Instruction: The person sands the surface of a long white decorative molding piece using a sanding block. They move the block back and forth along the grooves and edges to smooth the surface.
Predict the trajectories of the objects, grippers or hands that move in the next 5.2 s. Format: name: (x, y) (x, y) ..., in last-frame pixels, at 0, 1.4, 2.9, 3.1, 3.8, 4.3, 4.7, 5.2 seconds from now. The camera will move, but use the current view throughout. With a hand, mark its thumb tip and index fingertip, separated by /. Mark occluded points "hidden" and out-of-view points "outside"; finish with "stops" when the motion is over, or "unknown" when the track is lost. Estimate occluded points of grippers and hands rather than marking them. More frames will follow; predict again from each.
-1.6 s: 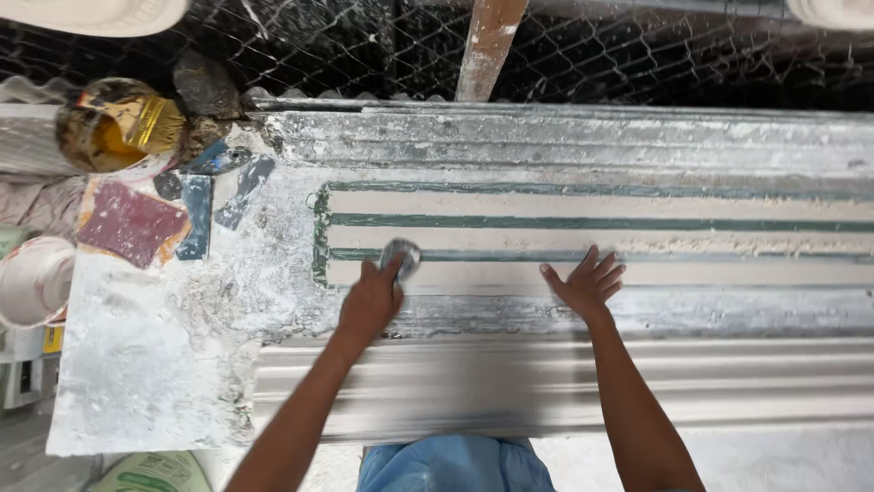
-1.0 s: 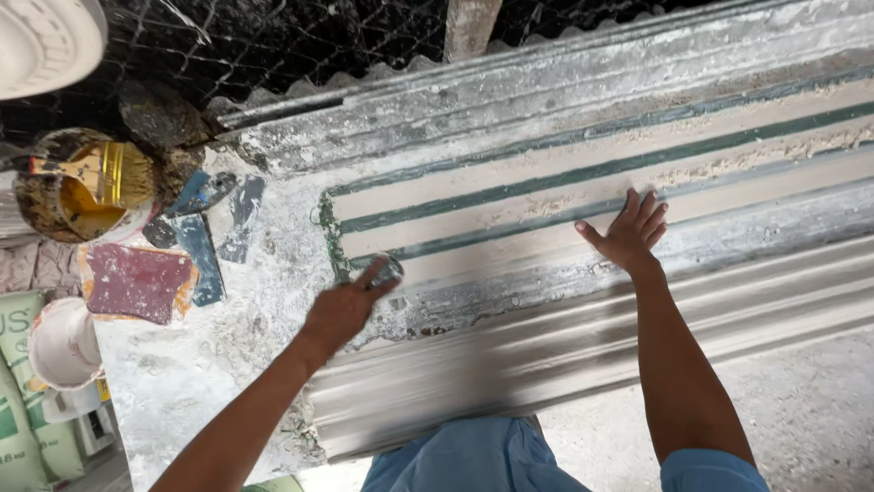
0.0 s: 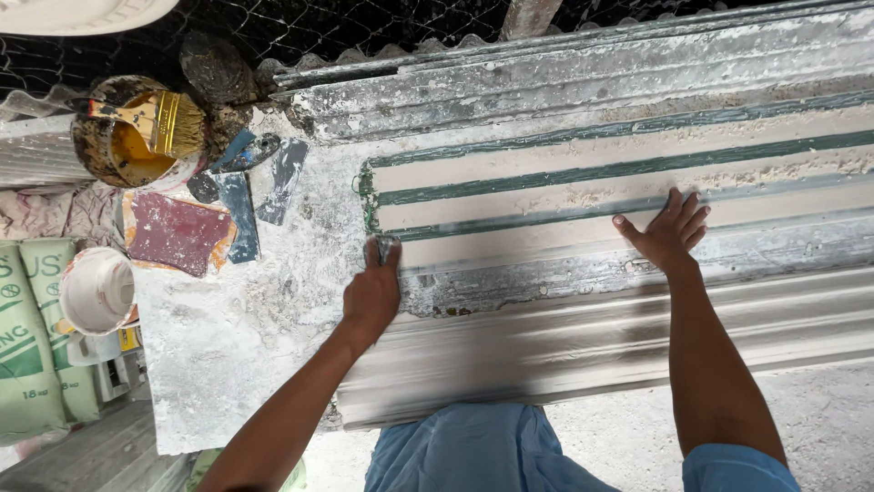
small metal scraper tool: (382, 251) (429, 238) (424, 231) (458, 228) (490, 218) (498, 218) (540, 220) (505, 210)
left hand: (386, 282)/(396, 250) (405, 267)/(437, 248) (409, 244)/(447, 248) (428, 241)/(463, 245) (451, 236)/(485, 242) (474, 232)/(502, 239) (516, 238)/(537, 237) (486, 226)/(513, 233)
right hand: (615, 225)/(677, 193) (608, 225)/(670, 195) (600, 231)/(663, 201) (601, 233)/(662, 203) (598, 230)/(660, 203) stops

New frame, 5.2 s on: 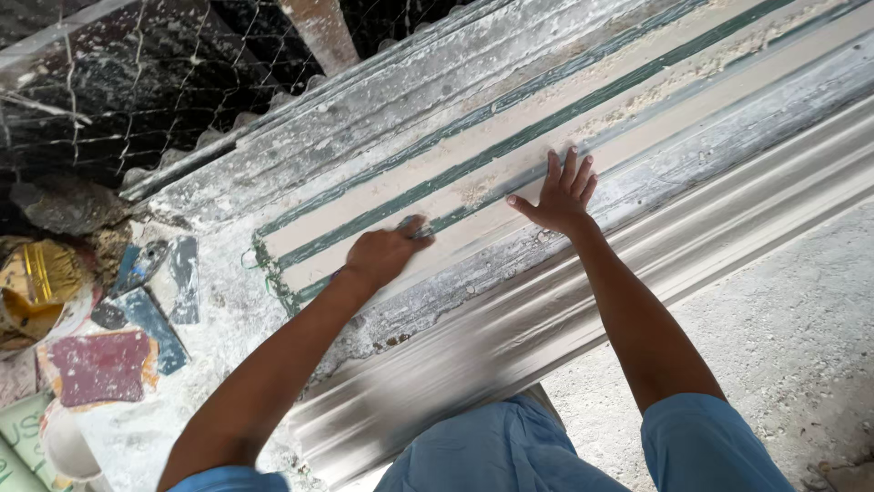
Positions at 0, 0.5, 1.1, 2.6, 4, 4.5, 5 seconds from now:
small metal scraper tool: (414, 230) (464, 222) (451, 240) (531, 189) (580, 161) (597, 145) (574, 154)
left hand: (403, 252)/(432, 246) (461, 237)/(481, 232) (444, 254)/(477, 240) (522, 205)/(534, 201) (577, 171)/(587, 163) (595, 163)/(603, 160) (571, 158)/(588, 155)
right hand: (507, 205)/(553, 154) (516, 217)/(552, 159) (645, 143)/(677, 87) (631, 158)/(670, 101) (618, 165)/(657, 109) (613, 186)/(656, 104) (612, 174)/(647, 99)

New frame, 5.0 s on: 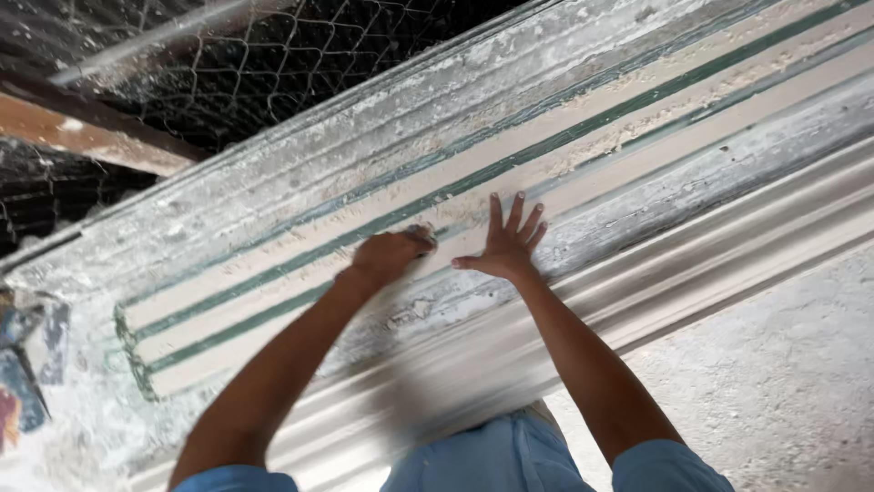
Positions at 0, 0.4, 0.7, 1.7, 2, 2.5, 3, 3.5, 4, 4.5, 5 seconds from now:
small metal scraper tool: (419, 239) (408, 254) (435, 243) (443, 237) (477, 220) (494, 211) (489, 209) (504, 206) (501, 201) (518, 195) (527, 183)
left hand: (414, 243)/(434, 241) (394, 271)/(429, 256) (422, 261)/(453, 248) (424, 255)/(456, 245) (467, 238)/(483, 230) (482, 227)/(496, 225) (474, 227)/(498, 221) (487, 227)/(505, 220) (486, 222)/(508, 214) (511, 208)/(532, 206) (518, 200)/(533, 194)
right hand: (457, 261)/(499, 190) (587, 197)/(614, 150) (593, 193)/(624, 142) (590, 205)/(625, 153) (587, 205)/(624, 154) (584, 203)/(625, 149) (581, 204)/(622, 151) (571, 209)/(611, 157) (564, 209)/(601, 156) (563, 212)/(599, 160) (559, 210)/(600, 151)

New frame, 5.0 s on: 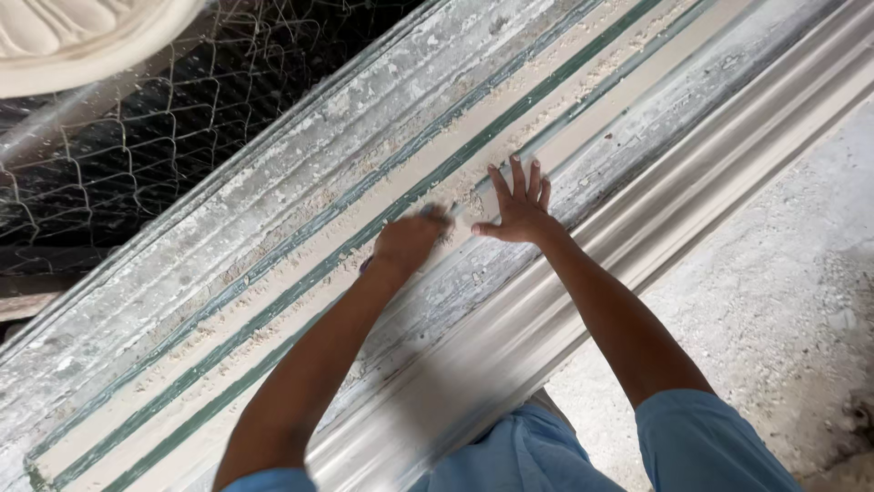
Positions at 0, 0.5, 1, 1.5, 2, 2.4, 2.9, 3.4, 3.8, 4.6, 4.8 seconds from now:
small metal scraper tool: (433, 219) (462, 214) (520, 180) (489, 217) (503, 208) (533, 179) (499, 201) (488, 209) (494, 204) (556, 163) (526, 182)
left hand: (429, 238)/(442, 226) (456, 221)/(469, 213) (507, 194)/(527, 180) (476, 235)/(496, 215) (493, 232)/(519, 208) (532, 197)/(549, 180) (503, 217)/(515, 197) (493, 222)/(508, 200) (497, 215)/(516, 193) (558, 179)/(566, 164) (530, 198)/(539, 177)
right hand: (472, 233)/(492, 166) (488, 243)/(499, 173) (647, 95)/(661, 45) (649, 97)/(661, 49) (645, 98)/(656, 52) (647, 99)/(659, 54) (645, 101)/(658, 55) (642, 104)/(656, 57) (640, 106)/(655, 58) (649, 102)/(663, 56) (648, 101)/(662, 56)

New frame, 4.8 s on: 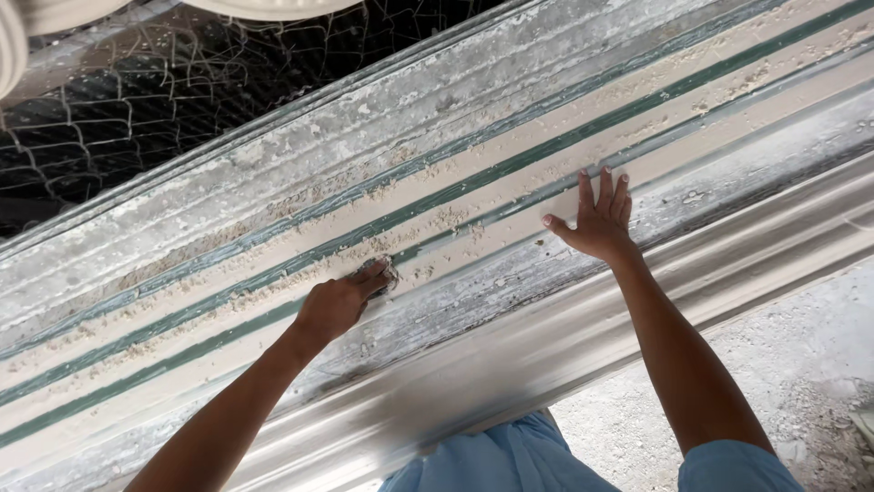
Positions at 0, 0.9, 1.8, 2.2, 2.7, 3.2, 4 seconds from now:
small metal scraper tool: (376, 277) (327, 278) (350, 262) (442, 234) (447, 232) (396, 258) (402, 397)
left hand: (374, 295)/(394, 275) (305, 297)/(348, 283) (327, 277)/(373, 266) (422, 247)/(454, 240) (437, 251)/(463, 241) (378, 264)/(414, 251) (420, 410)/(404, 386)
right hand: (547, 220)/(587, 171) (542, 212)/(580, 163) (537, 217)/(578, 168) (536, 217)/(574, 169) (539, 219)/(578, 173) (535, 218)/(572, 170) (537, 250)/(554, 199)

